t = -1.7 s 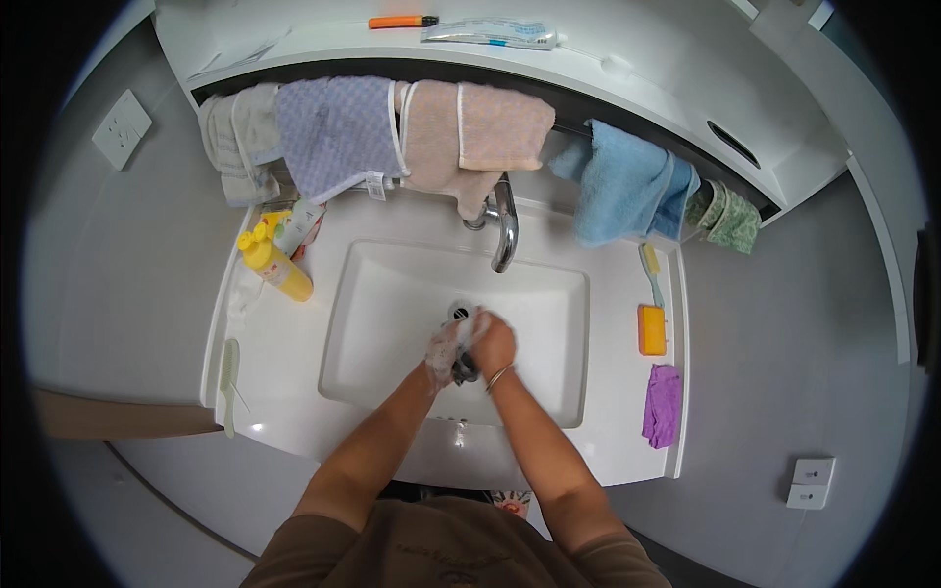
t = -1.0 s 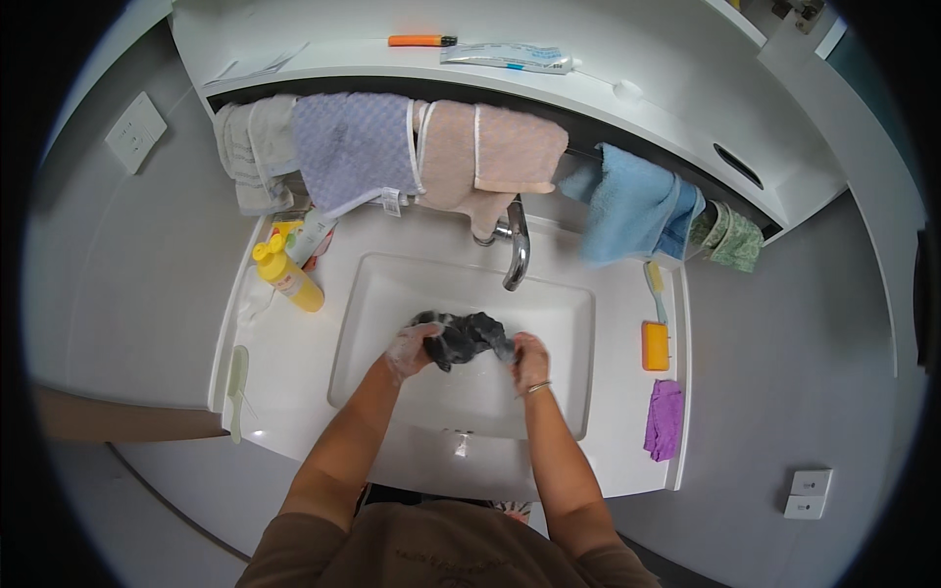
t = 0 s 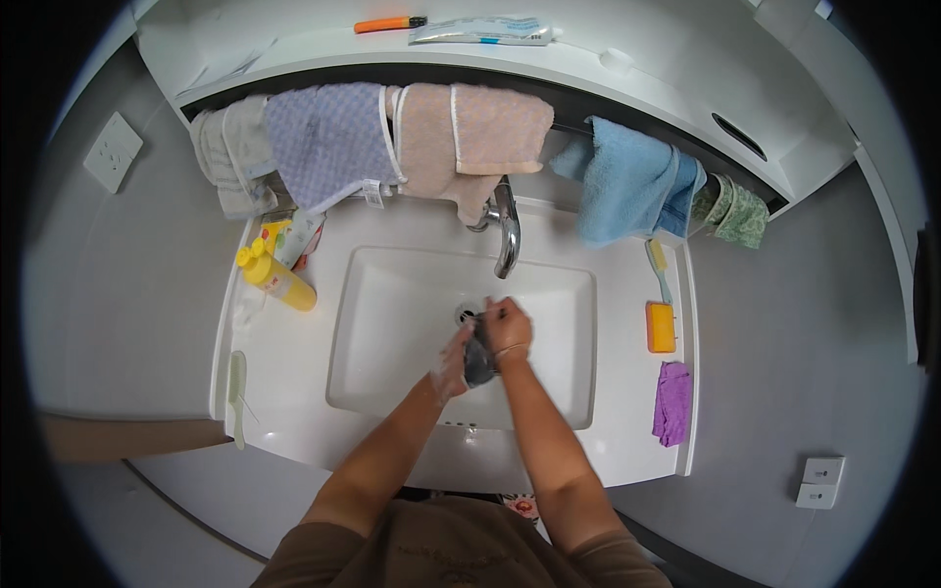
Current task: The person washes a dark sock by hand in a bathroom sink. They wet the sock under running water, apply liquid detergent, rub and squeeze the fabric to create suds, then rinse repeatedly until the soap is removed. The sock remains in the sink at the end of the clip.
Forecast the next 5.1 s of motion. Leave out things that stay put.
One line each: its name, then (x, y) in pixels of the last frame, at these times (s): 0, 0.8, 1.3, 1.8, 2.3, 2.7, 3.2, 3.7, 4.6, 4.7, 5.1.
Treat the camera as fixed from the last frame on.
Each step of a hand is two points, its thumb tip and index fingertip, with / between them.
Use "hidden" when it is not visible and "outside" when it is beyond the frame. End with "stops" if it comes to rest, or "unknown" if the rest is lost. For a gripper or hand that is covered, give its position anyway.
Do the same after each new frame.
dark sock: (478, 354) (436, 351) (461, 369) (455, 343) (474, 354) (459, 351) (446, 350) (486, 362) (477, 359) (475, 360) (469, 350)
left hand: (468, 323)/(486, 321) (430, 329)/(438, 328) (455, 331)/(471, 328) (452, 335)/(463, 325) (463, 320)/(479, 325) (441, 323)/(463, 322) (450, 339)/(456, 343) (468, 350)/(474, 336) (430, 348)/(424, 332) (430, 355)/(424, 342) (401, 340)/(400, 331)
right hand: (485, 306)/(492, 318) (450, 373)/(444, 359) (471, 324)/(477, 331) (434, 364)/(444, 374) (488, 308)/(496, 313) (477, 338)/(462, 337) (455, 349)/(464, 362) (501, 319)/(512, 331) (518, 352)/(522, 344) (517, 353)/(521, 345) (540, 351)/(548, 345)

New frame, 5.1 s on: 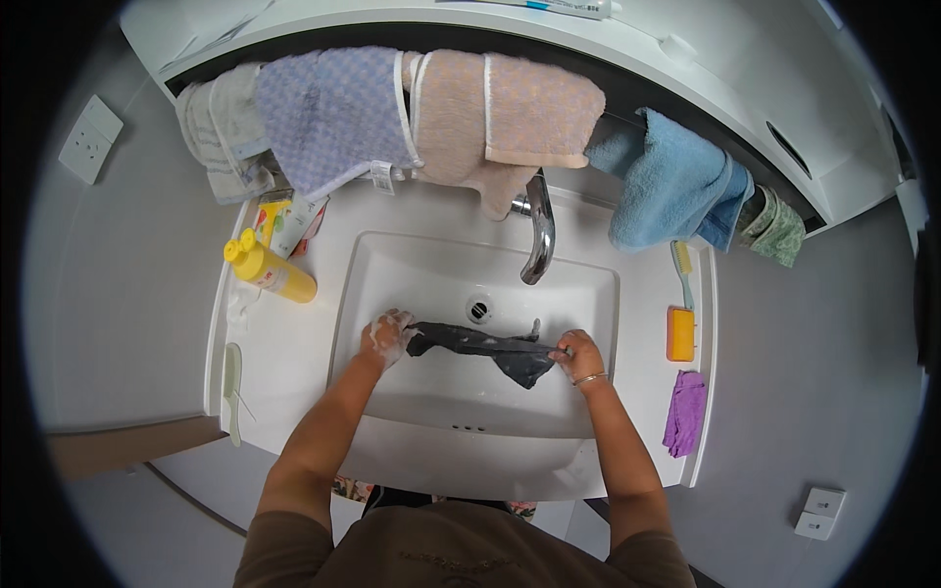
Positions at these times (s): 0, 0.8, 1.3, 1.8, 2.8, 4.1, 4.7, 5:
dark sock: (482, 347) (474, 363) (469, 335) (479, 347) (484, 354) (485, 346) (503, 346) (471, 352)
left hand: (410, 333)/(409, 323) (428, 368)/(435, 339) (458, 312)/(474, 307) (475, 328)/(491, 330) (475, 331)/(489, 333) (464, 320)/(485, 322) (476, 331)/(485, 315) (461, 320)/(462, 308)
right hand: (557, 352)/(565, 346) (523, 373)/(523, 357) (457, 363)/(461, 349) (485, 317)/(496, 319) (503, 322)/(503, 329) (473, 346)/(487, 349) (551, 313)/(523, 316) (491, 343)/(491, 345)

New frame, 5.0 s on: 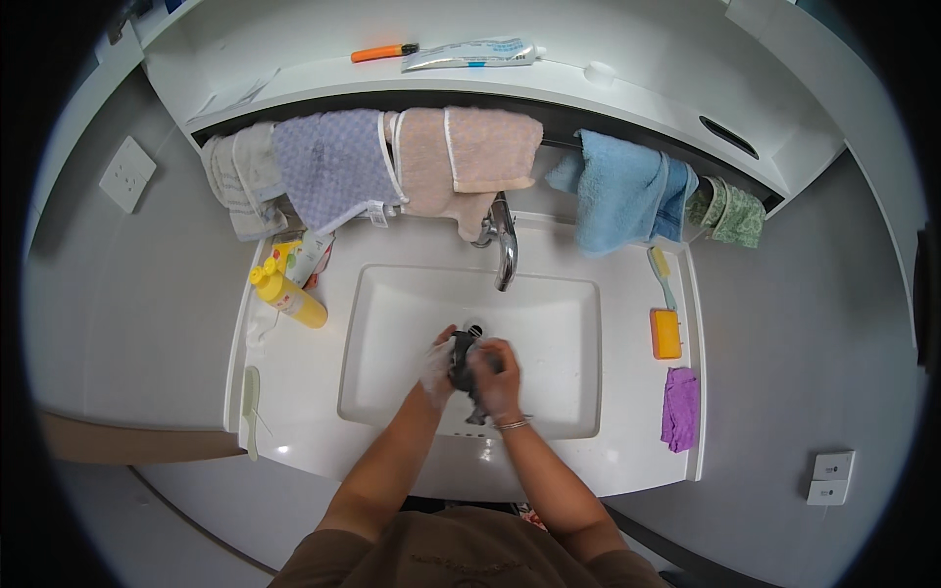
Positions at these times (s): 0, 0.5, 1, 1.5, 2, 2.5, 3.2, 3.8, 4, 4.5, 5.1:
dark sock: (466, 363) (489, 370) (473, 363) (473, 339) (492, 361) (496, 344) (500, 297) (492, 347) (471, 325) (494, 341) (491, 335)
left hand: (456, 337)/(457, 327) (474, 343)/(488, 341) (463, 336)/(477, 338) (467, 329)/(476, 327) (479, 339)/(492, 338) (482, 320)/(491, 318) (482, 298)/(487, 295) (473, 320)/(484, 326) (460, 311)/(485, 321) (479, 319)/(494, 322) (464, 310)/(480, 318)
right hand: (481, 351)/(482, 353) (504, 316)/(506, 327) (490, 329)/(486, 321) (471, 343)/(477, 347) (504, 316)/(509, 336) (509, 302)/(515, 313) (516, 224)/(524, 234) (500, 311)/(502, 325) (467, 334)/(470, 338) (504, 300)/(505, 311) (500, 313)/(504, 311)

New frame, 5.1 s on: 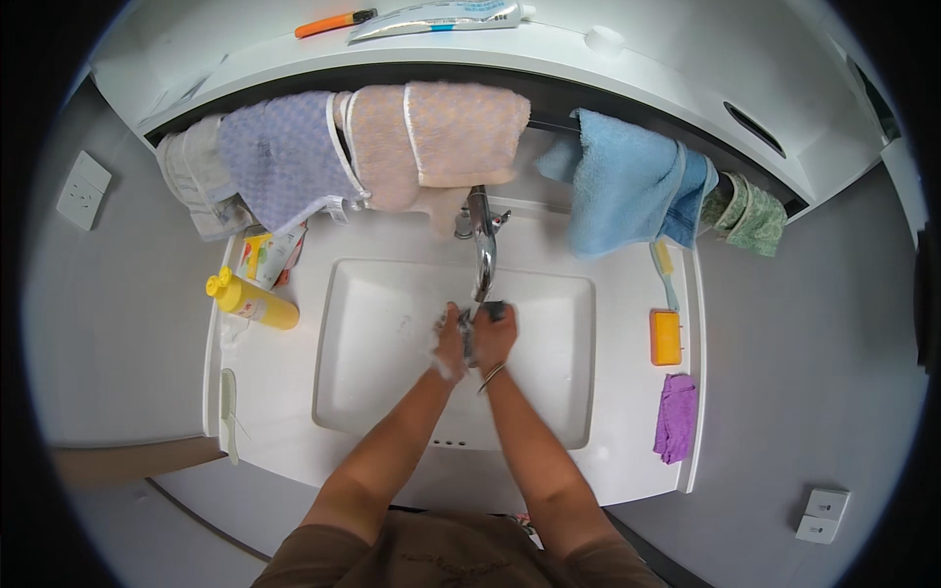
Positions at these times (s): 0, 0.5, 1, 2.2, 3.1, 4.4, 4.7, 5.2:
dark sock: (473, 334) (459, 330) (472, 328) (453, 323) (479, 328) (480, 337) (475, 347) (475, 332)
left hand: (444, 306)/(463, 314) (453, 297)/(466, 306) (466, 294)/(467, 289) (419, 308)/(425, 305) (454, 309)/(466, 298) (465, 300)/(477, 310) (468, 311)/(476, 318) (459, 306)/(478, 313)
right hand: (483, 311)/(487, 309) (469, 297)/(475, 310) (472, 316)/(480, 309) (495, 309)/(484, 307) (522, 299)/(507, 297) (484, 311)/(491, 313) (487, 306)/(494, 309) (481, 295)/(490, 309)

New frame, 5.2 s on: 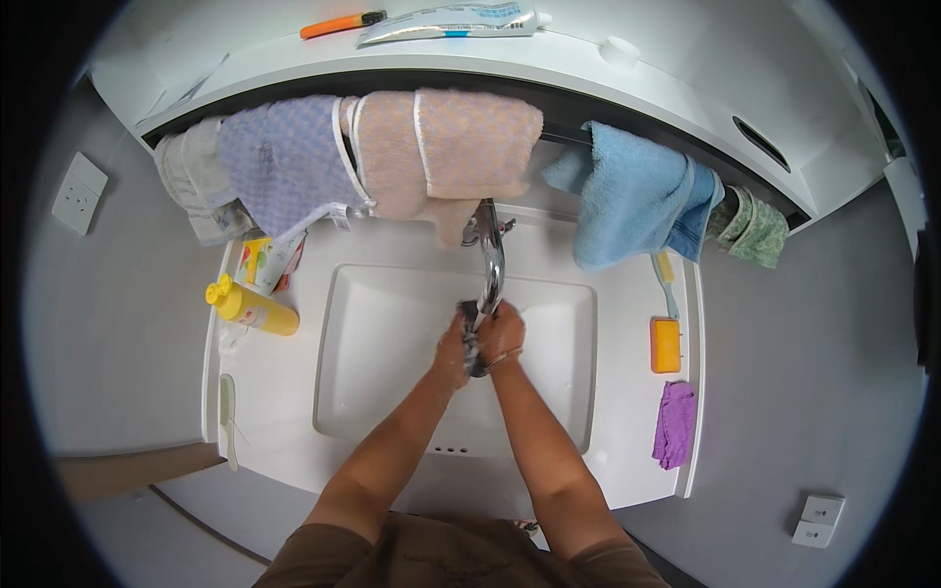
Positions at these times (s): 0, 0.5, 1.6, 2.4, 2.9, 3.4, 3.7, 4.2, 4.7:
dark sock: (473, 340) (473, 348) (477, 355) (443, 347) (449, 335) (440, 342) (453, 333) (474, 354) (470, 334)
left hand: (457, 313)/(476, 320) (455, 331)/(465, 323) (467, 328)/(481, 334) (432, 326)/(448, 326) (447, 322)/(466, 324) (400, 316)/(408, 304) (400, 323)/(411, 303) (453, 323)/(463, 326) (446, 308)/(469, 302)
right hand: (480, 303)/(489, 316) (503, 302)/(482, 313) (478, 316)/(483, 325) (445, 331)/(454, 335) (444, 341)/(455, 338) (487, 363)/(488, 353) (512, 319)/(495, 307) (475, 318)/(482, 320) (511, 316)/(481, 317)

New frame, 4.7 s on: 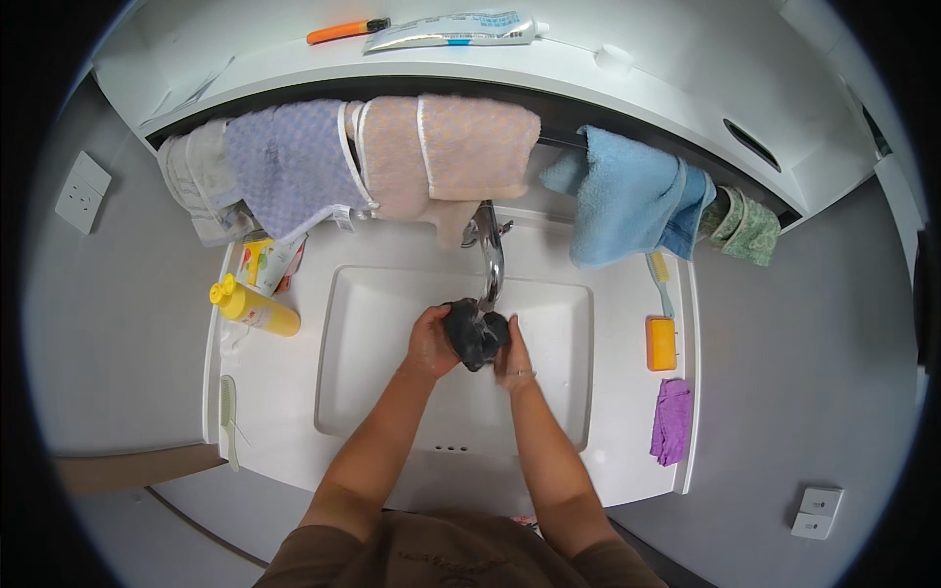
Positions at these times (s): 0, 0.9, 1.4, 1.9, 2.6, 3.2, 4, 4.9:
dark sock: (473, 334) (468, 349) (465, 325) (460, 336) (452, 333) (450, 343) (454, 338) (465, 332)
left hand: (450, 308)/(473, 301) (445, 318)/(461, 324) (451, 315)/(467, 323) (414, 321)/(415, 302) (407, 335)/(416, 297) (450, 321)/(457, 321) (430, 309)/(430, 301) (426, 306)/(440, 301)
right hand: (513, 316)/(484, 317) (482, 313)/(491, 308) (449, 319)/(464, 321) (514, 310)/(515, 301) (506, 346)/(505, 338) (456, 344)/(455, 345) (471, 335)/(473, 323) (500, 322)/(494, 324)

